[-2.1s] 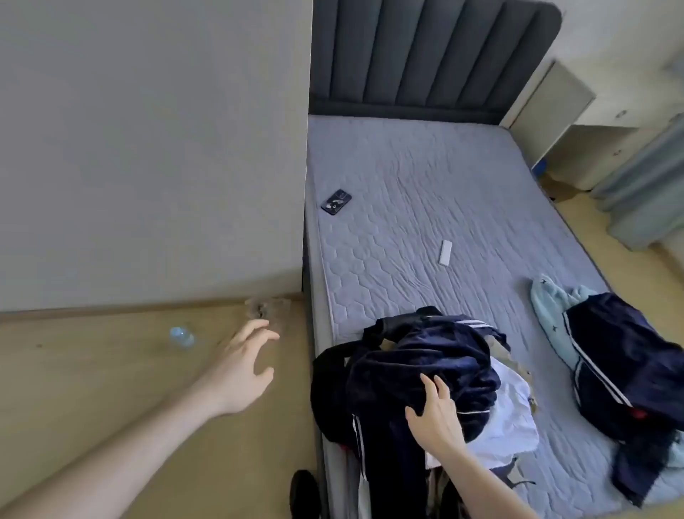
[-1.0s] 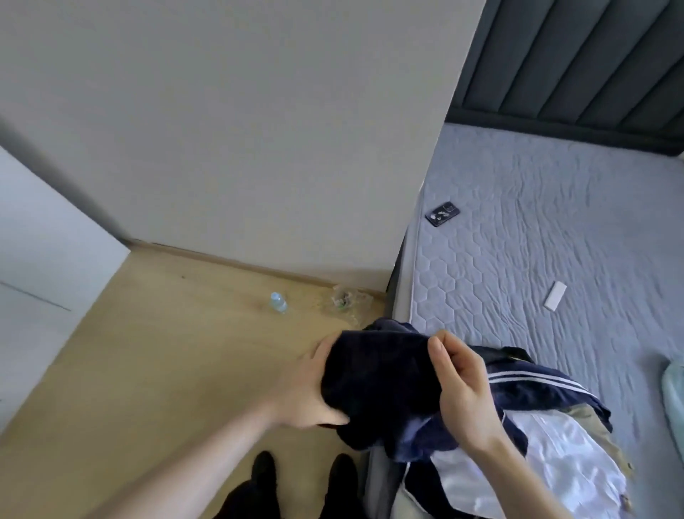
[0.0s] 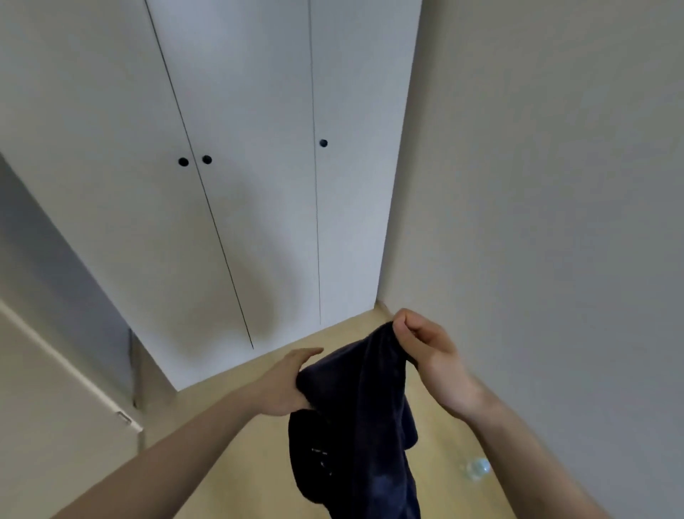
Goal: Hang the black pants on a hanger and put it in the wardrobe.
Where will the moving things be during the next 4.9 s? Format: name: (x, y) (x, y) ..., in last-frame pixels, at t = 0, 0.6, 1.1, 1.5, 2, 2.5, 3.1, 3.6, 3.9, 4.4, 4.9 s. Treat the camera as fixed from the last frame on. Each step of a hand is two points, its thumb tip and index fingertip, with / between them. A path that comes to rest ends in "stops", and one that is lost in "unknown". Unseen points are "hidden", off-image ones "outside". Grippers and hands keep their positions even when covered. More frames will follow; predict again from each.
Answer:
black velvet pants: (358, 428) (248, 275) (178, 227) (144, 219) (156, 238) (183, 234) (201, 243) (213, 274) (196, 313) (162, 312) (200, 268)
white wardrobe door, right-hinged: (256, 161) (256, 161) (256, 161) (209, 73) (242, 94) (324, 99) (376, 127) (334, 222) stops
white wardrobe door, left-hinged: (118, 171) (118, 171) (118, 171) (118, 171) (118, 171) (104, 131) (123, 153) (72, 153) (24, 168) outside outside
left hand: (314, 404)/(325, 365) (215, 246)/(218, 239) (172, 192)/(174, 184) (146, 166)/(153, 169) (171, 177)/(169, 158) (176, 178)/(180, 159) (183, 182)/(184, 164) (167, 216)/(168, 192) (127, 256)/(124, 237) (150, 235)/(144, 211) (127, 267)/(128, 244)
right hand: (391, 324)/(401, 350) (300, 246)/(295, 254) (214, 171)/(213, 151) (207, 175)/(202, 157) (221, 191)/(222, 173) (258, 186)/(273, 187) (332, 198)/(355, 182) (280, 206)/(278, 172) (242, 235)/(230, 209) (194, 249)/(182, 227) (177, 211)/(175, 218)

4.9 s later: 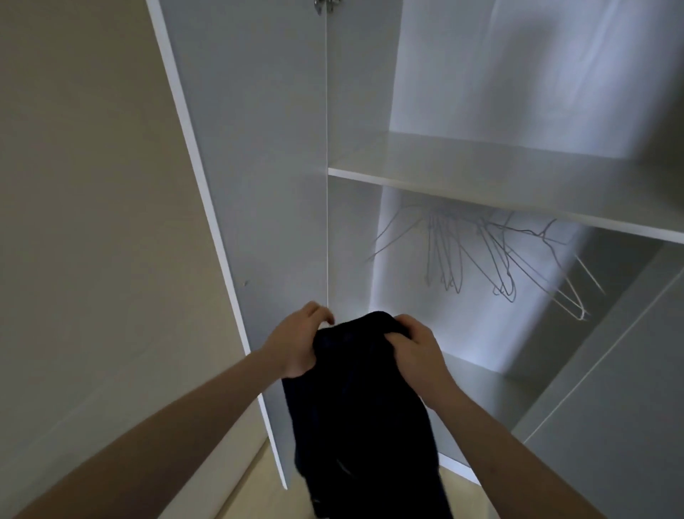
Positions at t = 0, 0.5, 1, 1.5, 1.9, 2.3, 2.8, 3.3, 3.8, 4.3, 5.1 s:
black velvet pants: (366, 417) (381, 364) (330, 319) (343, 295) (347, 292) (333, 306) (319, 314) (313, 321) (303, 354) (315, 352) (320, 344)
white wire hanger: (398, 230) (398, 230) (398, 230) (386, 226) (377, 218) (386, 225) (386, 222) (388, 229) (386, 273) (367, 317) (371, 316)
left hand: (312, 348)/(330, 324) (330, 314)/(332, 317) (341, 261)/(343, 268) (328, 253)/(331, 259) (329, 247)/(332, 254) (327, 254)/(328, 260) (323, 261)/(323, 267) (313, 262)/(314, 269) (304, 286)/(307, 290) (329, 283)/(334, 285) (341, 281)/(341, 287)
right hand: (386, 333)/(380, 338) (432, 307)/(431, 309) (383, 270)/(389, 267) (369, 240)/(374, 248) (369, 229)/(365, 236) (398, 224)/(389, 234) (406, 221)/(400, 229) (404, 236)/(395, 242) (438, 298)/(434, 312) (431, 337)/(440, 361) (421, 339)/(431, 371)

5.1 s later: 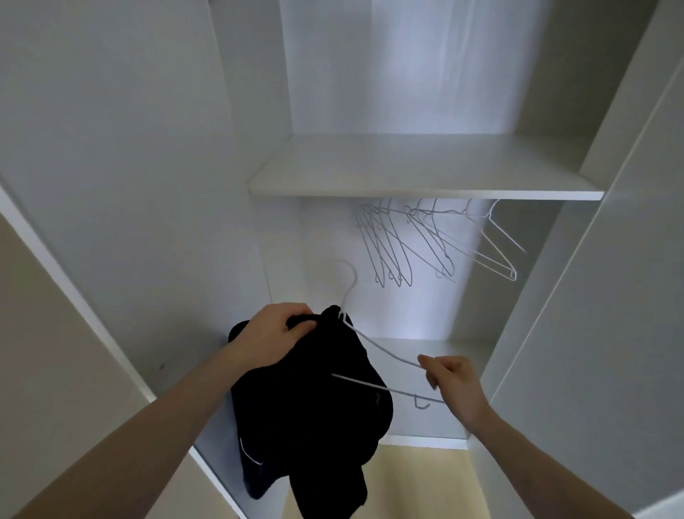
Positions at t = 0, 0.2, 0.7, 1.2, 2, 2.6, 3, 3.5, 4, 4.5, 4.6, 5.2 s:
black velvet pants: (312, 407) (307, 392) (310, 381) (346, 374) (353, 368) (351, 374) (367, 399) (369, 390) (351, 354) (332, 320) (332, 305) (347, 274)
white wire hanger: (363, 353) (362, 329) (357, 292) (352, 289) (347, 275) (352, 285) (341, 294) (352, 274) (337, 239) (328, 219) (329, 215) hidden
left hand: (312, 321)/(315, 328) (314, 295)/(318, 301) (310, 266)/(319, 270) (308, 279)/(312, 285) (319, 291)/(326, 294) (318, 297)/(328, 298) (316, 301)/(322, 287) (382, 317)/(373, 337) (338, 288)/(339, 294) (328, 261)/(323, 262) (329, 254)/(324, 254) (337, 227)/(336, 223)
right hand: (418, 357)/(441, 390) (455, 348)/(435, 349) (402, 381)/(395, 382) (491, 314)/(487, 312) (334, 374)/(322, 358) (440, 332)/(434, 324) (411, 358)/(417, 373) (381, 356)/(367, 345) (407, 330)/(402, 315) (400, 294)/(399, 282) (396, 292)/(395, 281) (388, 287)/(393, 277)

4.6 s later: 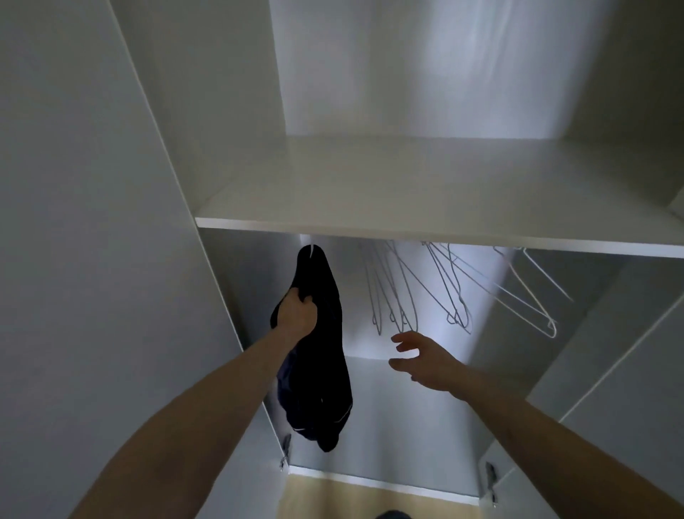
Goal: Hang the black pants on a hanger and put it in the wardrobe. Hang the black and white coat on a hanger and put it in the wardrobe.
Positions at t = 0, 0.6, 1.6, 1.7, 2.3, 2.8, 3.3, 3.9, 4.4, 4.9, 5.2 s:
black velvet pants: (315, 353) (340, 310) (326, 311) stops
white wire hanger: hidden (369, 293) (369, 293) (369, 293) (371, 293) (356, 292) (356, 363) outside outside hidden hidden
left hand: (307, 298)/(304, 295) (325, 257)/(326, 251) (346, 283)/(345, 270) (367, 290)/(362, 280) (377, 296)/(380, 295) (361, 302)/(362, 300) (350, 391)/(358, 391) (419, 505)/outside outside unknown
right hand: (388, 361)/(390, 342) (381, 346)/(389, 329) (379, 347)/(389, 332) (381, 347)/(390, 333) (402, 353)/(414, 340) (397, 356)/(405, 342) (427, 420)/(430, 405) outside outside unknown

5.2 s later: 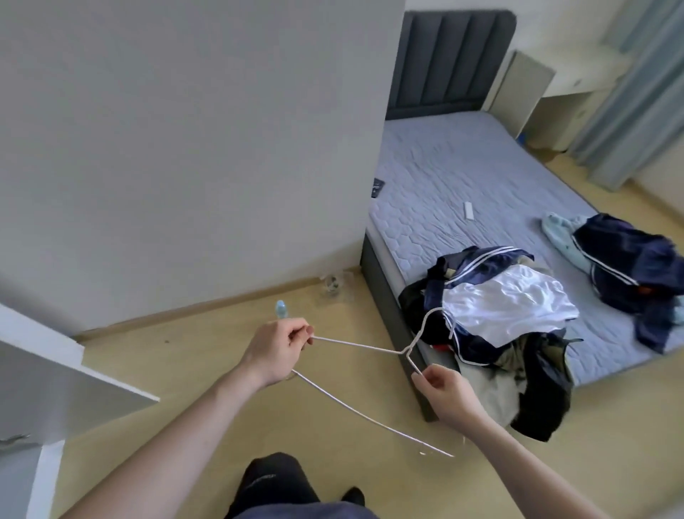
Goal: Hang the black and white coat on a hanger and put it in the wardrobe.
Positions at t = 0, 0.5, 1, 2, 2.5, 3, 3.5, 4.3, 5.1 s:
black and white coat: (497, 302) (497, 302) (499, 295) (508, 296) (518, 289) (473, 320) (395, 332) (324, 348) (289, 350)
white wire hanger: (385, 380) (516, 297) (531, 289) (513, 273) (541, 226) (544, 201) (409, 235) (312, 235) (352, 237)
left hand: (308, 329)/(305, 346) (418, 313)/(415, 311) (449, 291)/(451, 292) (475, 282)/(471, 291) (552, 225)/(553, 229) (523, 288)/(491, 307) (417, 294)/(428, 301) (315, 356)/(313, 361) (194, 350)/(195, 340)
right hand: (414, 376)/(423, 392) (523, 327)/(531, 346) (542, 292)/(547, 303) (519, 294)/(528, 294) (562, 269)/(565, 258) (563, 220)/(541, 227) (437, 268)/(436, 276) (347, 271)/(354, 264) (383, 265)/(380, 278)

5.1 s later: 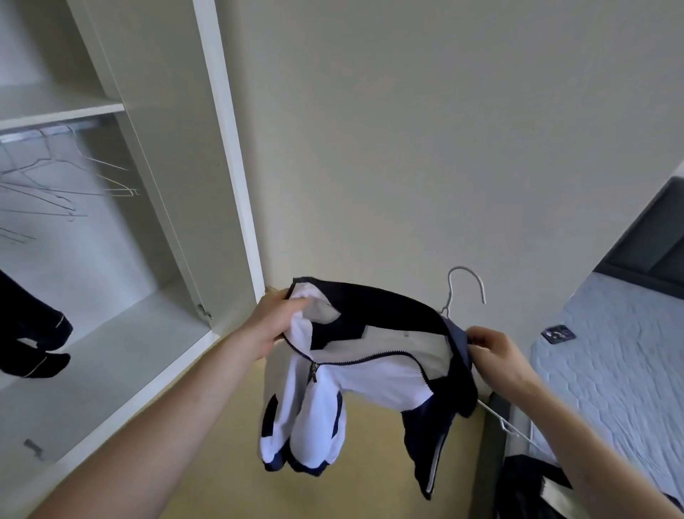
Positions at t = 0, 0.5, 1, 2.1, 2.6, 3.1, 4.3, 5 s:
black and white coat: (358, 369) (268, 351) (255, 351) (334, 337) (311, 331) (299, 312) (318, 320) (342, 294)
white wire hanger: (454, 310) (423, 324) (390, 330) (411, 330) (411, 280) (379, 256) (337, 231) (388, 208)
left hand: (309, 299)/(313, 297) (267, 271)/(257, 285) (264, 254)/(249, 266) (342, 242)/(323, 250) (326, 197)/(316, 209) (288, 194)/(284, 206) (262, 200)/(243, 225) (316, 222)/(286, 244)
right hand: (467, 352)/(455, 356) (456, 317)/(442, 325) (421, 320)/(410, 337) (426, 309)/(433, 345) (376, 369)/(398, 347) (387, 337)/(387, 335) (434, 247)/(427, 240) (409, 342)/(423, 332)

